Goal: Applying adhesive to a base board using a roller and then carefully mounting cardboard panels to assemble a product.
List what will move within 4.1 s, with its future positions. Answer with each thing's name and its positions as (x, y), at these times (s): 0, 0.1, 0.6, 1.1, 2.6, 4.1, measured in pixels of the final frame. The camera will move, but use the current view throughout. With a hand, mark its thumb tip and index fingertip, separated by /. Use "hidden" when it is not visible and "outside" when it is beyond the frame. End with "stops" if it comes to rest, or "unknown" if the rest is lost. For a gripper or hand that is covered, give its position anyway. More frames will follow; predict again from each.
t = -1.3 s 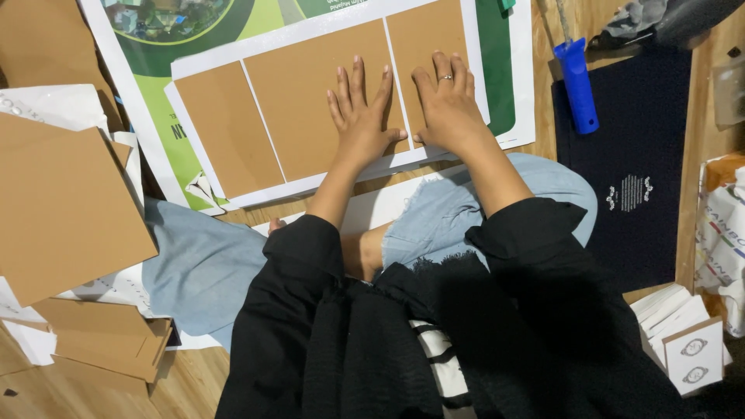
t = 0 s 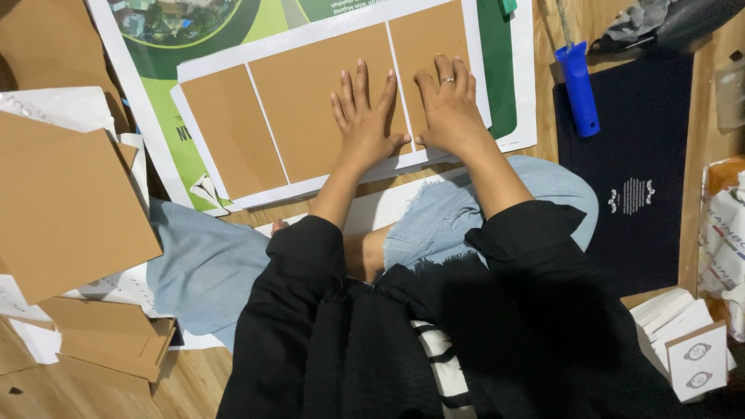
left hand: (412, 138)/(392, 72) (412, 138)/(391, 75) (248, 116)/(227, 90) (262, 123)/(239, 94) (320, 115)/(301, 64) (371, 116)/(343, 63)
right hand: (417, 139)/(420, 82) (420, 139)/(417, 83) (393, 86)/(405, 64) (371, 86)/(375, 52) (371, 92)/(376, 54) (343, 29)/(342, 61)

